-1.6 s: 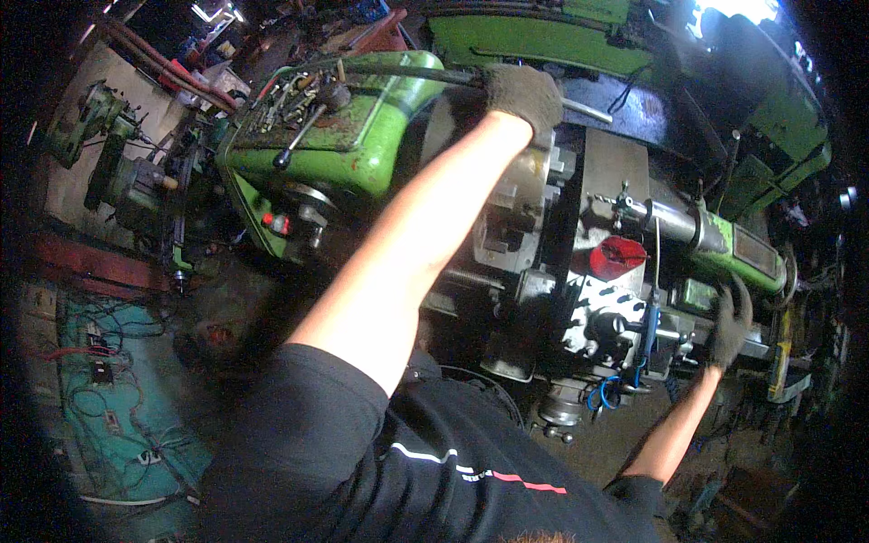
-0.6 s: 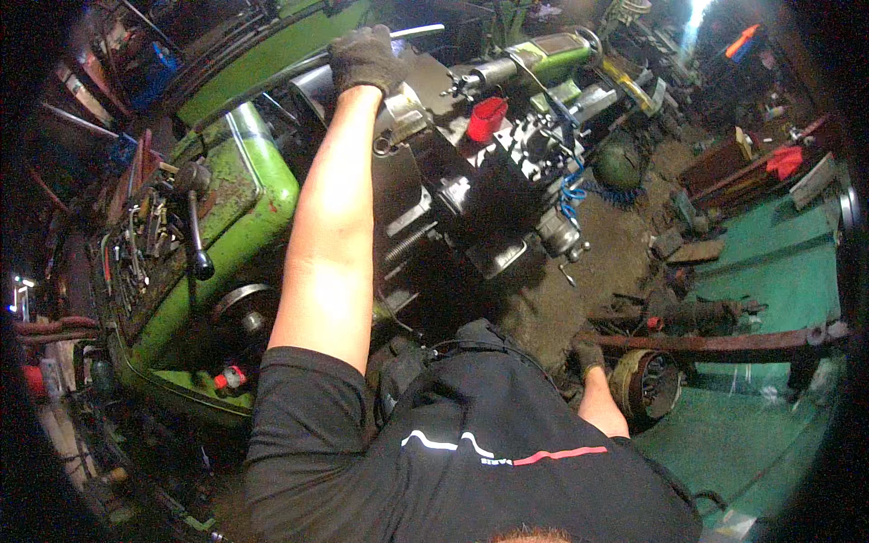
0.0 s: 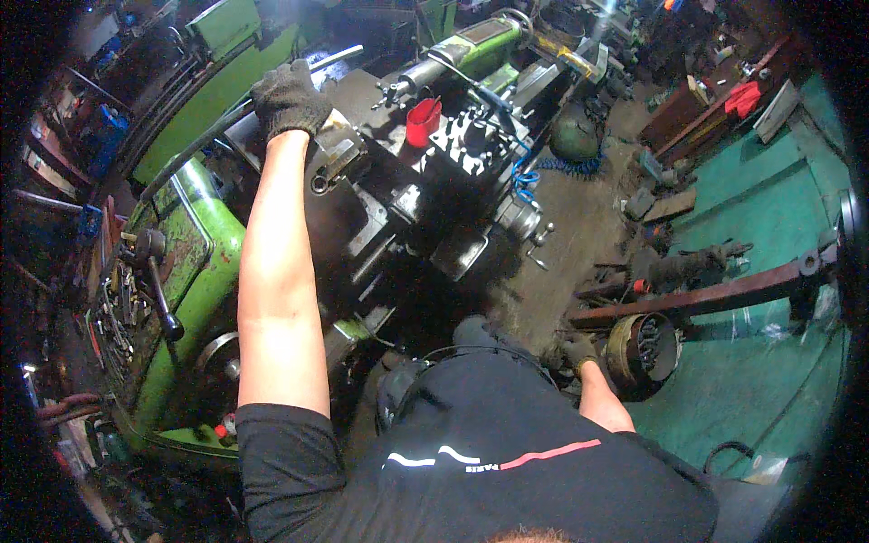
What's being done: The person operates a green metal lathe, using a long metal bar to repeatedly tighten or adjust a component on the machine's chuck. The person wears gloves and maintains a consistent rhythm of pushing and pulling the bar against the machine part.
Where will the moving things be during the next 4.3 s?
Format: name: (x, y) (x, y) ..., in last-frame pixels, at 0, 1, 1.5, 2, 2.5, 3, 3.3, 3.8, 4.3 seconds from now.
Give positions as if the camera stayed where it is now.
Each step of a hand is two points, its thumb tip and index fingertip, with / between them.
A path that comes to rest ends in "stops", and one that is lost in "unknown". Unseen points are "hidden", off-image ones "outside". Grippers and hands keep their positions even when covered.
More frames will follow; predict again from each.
left hand: (330, 80)/(300, 71) (311, 414)/(307, 416) (394, 536)/(388, 535) outside outside outside outside outside outside
right hand: (559, 341)/(565, 337) (582, 135)/(576, 129) (319, 288)/(295, 280) (261, 490)/(243, 481) (196, 527)/(181, 522) outside outside unknown

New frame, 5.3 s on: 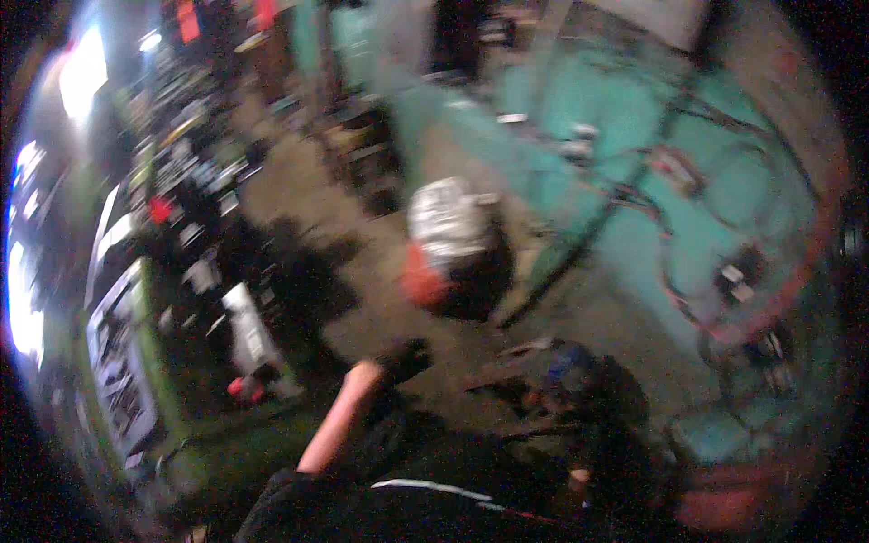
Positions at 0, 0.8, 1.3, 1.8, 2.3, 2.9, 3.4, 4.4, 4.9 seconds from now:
long metal T-handle chuck key: (100, 244) (100, 244) (100, 244) (106, 240) (106, 257) (103, 269) (107, 256) stops
left hand: (441, 367)/(440, 358) (323, 296)/(317, 299) (245, 232)/(237, 235) (108, 241)/(96, 251) (111, 255)/(104, 269) (110, 264)/(99, 279) (112, 252)/(103, 265) (114, 258)/(103, 266) (118, 257)/(109, 266)
right hand: (556, 430)/(565, 422) (433, 258)/(434, 255) (377, 199)/(376, 195) (345, 158)/(344, 156) (269, 152)/(267, 153) (254, 164)/(256, 166) (259, 170)/(262, 173) (255, 189)/(255, 188) (257, 189)/(259, 191)

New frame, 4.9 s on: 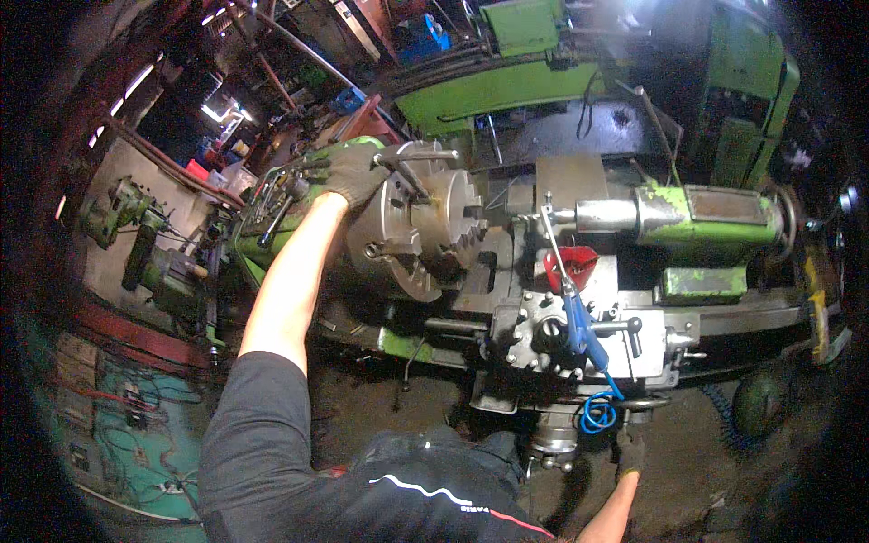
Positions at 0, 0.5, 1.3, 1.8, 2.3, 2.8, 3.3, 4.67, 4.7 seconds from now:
long metal T-handle chuck key: (380, 160) (355, 78) (362, 251) (379, 167) (429, 140) (415, 161) (391, 189) (426, 161) (425, 159)
round steel lathe chuck: (411, 220) (411, 220) (411, 220) (411, 220) (411, 220) (411, 220) (411, 220) (407, 196) (403, 196)
left hand: (387, 170)/(383, 154) (371, 91)/(360, 92) (410, 232)/(420, 231) (420, 171)/(416, 155) (428, 160)/(424, 152) (431, 176)/(427, 168) (458, 166)/(463, 153) (465, 178)/(453, 162) (458, 176)/(445, 161)
right hand: (623, 432)/(624, 432) (660, 473)/(674, 470) (443, 342)/(458, 324) (528, 234)/(545, 225) (544, 117)/(561, 108) (575, 219)/(596, 207) (434, 333)/(456, 329) (555, 147)/(561, 120) (547, 142)/(555, 118)

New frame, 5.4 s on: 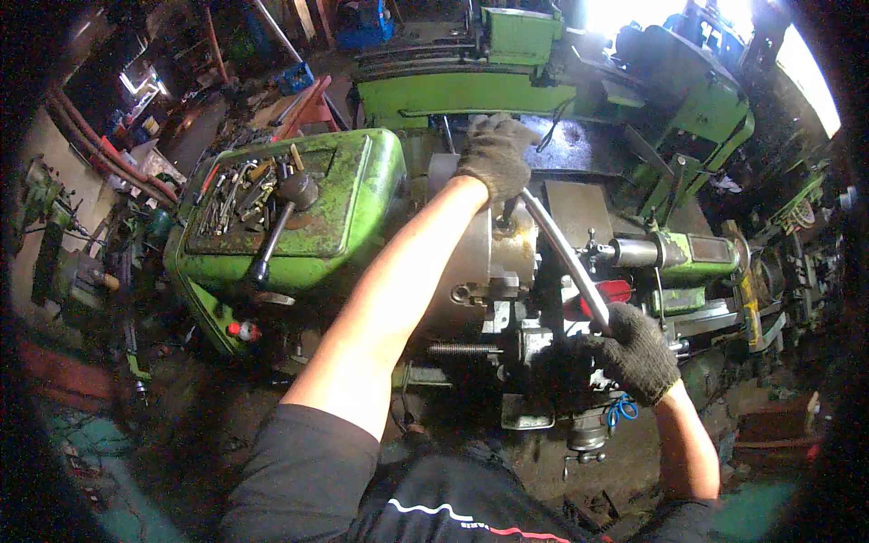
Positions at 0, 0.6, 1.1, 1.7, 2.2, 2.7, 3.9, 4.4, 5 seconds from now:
long metal T-handle chuck key: (543, 221) (491, 282) (492, 252) (459, 235) (473, 197) (468, 159) (435, 195) (456, 194) (497, 242)
left hand: (520, 161)/(533, 138) (504, 279)/(513, 213) (470, 331)/(468, 284) (439, 275)/(407, 242) (428, 164)/(415, 163) (431, 130)/(404, 153) (363, 224)/(358, 222) (370, 208)/(364, 204) (503, 334)/(476, 278)
right hand: (583, 343)/(596, 320) (516, 300)/(517, 283) (503, 164)/(514, 155) (528, 164)/(557, 178) (544, 249)/(580, 251) (559, 181)/(571, 181) (527, 147)/(530, 148) (550, 181)/(558, 178) (505, 131)/(494, 115)

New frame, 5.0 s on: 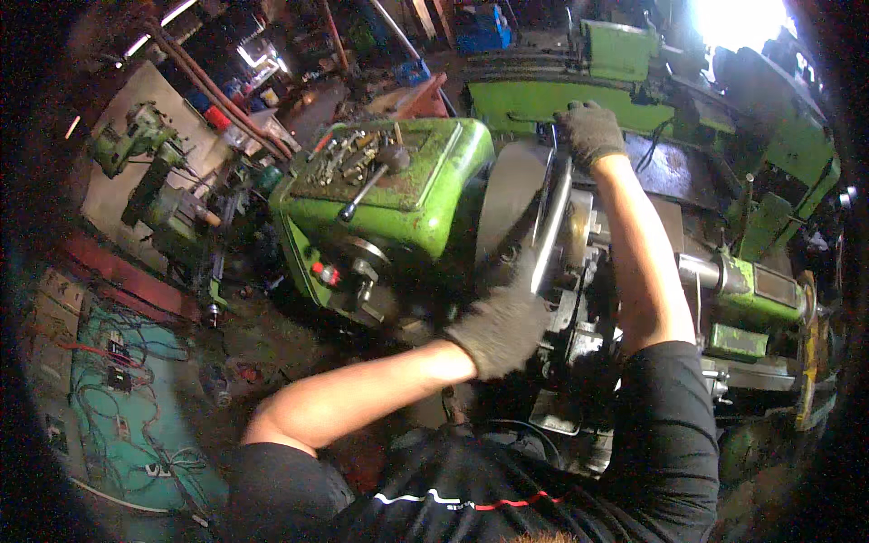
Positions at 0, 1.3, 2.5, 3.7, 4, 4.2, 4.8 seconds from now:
long metal T-handle chuck key: (554, 224) (609, 174) (611, 203) (612, 189) (575, 234) (536, 246) (552, 212)
round steel lathe chuck: (530, 217) (547, 219) (530, 225) stops
left hand: (534, 298)/(523, 245) (579, 185)/(565, 181) (600, 141)/(586, 146) (583, 141)/(575, 138) (611, 172)/(616, 134) (591, 238)/(622, 185) (536, 262)/(537, 217)
right hand: (579, 131)/(571, 116) (659, 154)/(670, 149) (654, 288)/(660, 282) (666, 305)/(676, 262) (502, 305)/(521, 288) (460, 279)/(482, 262) (572, 145)/(586, 143)

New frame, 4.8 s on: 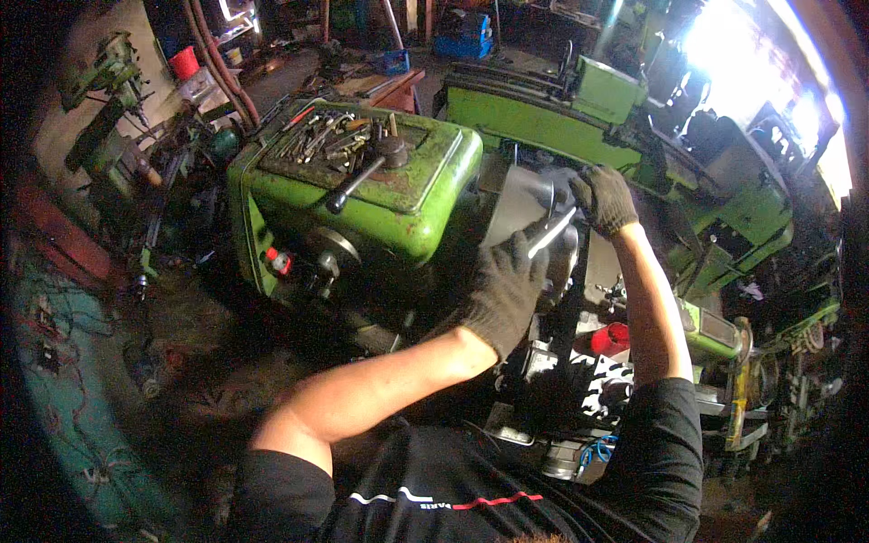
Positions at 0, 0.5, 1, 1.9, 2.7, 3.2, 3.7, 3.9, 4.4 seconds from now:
long metal T-handle chuck key: (546, 240) (515, 215) (538, 194) (533, 181) (572, 120) (611, 211) (590, 218) (594, 217) (614, 229)
round steel lathe chuck: (530, 231) (530, 231) (530, 231) (530, 231) (568, 255) (525, 249) (522, 267) stops
left hand: (530, 287)/(539, 245) (513, 223)/(483, 216) (524, 148)/(507, 154) (492, 153)/(484, 144) (503, 158)/(500, 128) (543, 251)/(536, 193) (580, 222)/(576, 208) (581, 223)/(570, 212) (577, 225)/(564, 214)
right hand: (575, 181)/(584, 180) (581, 201)/(598, 196) (592, 219)/(620, 234) (591, 219)/(595, 225) (558, 221)/(571, 209) (610, 240)/(617, 243) (613, 248)/(614, 248) (619, 250)/(628, 251) (675, 289)/(687, 285)

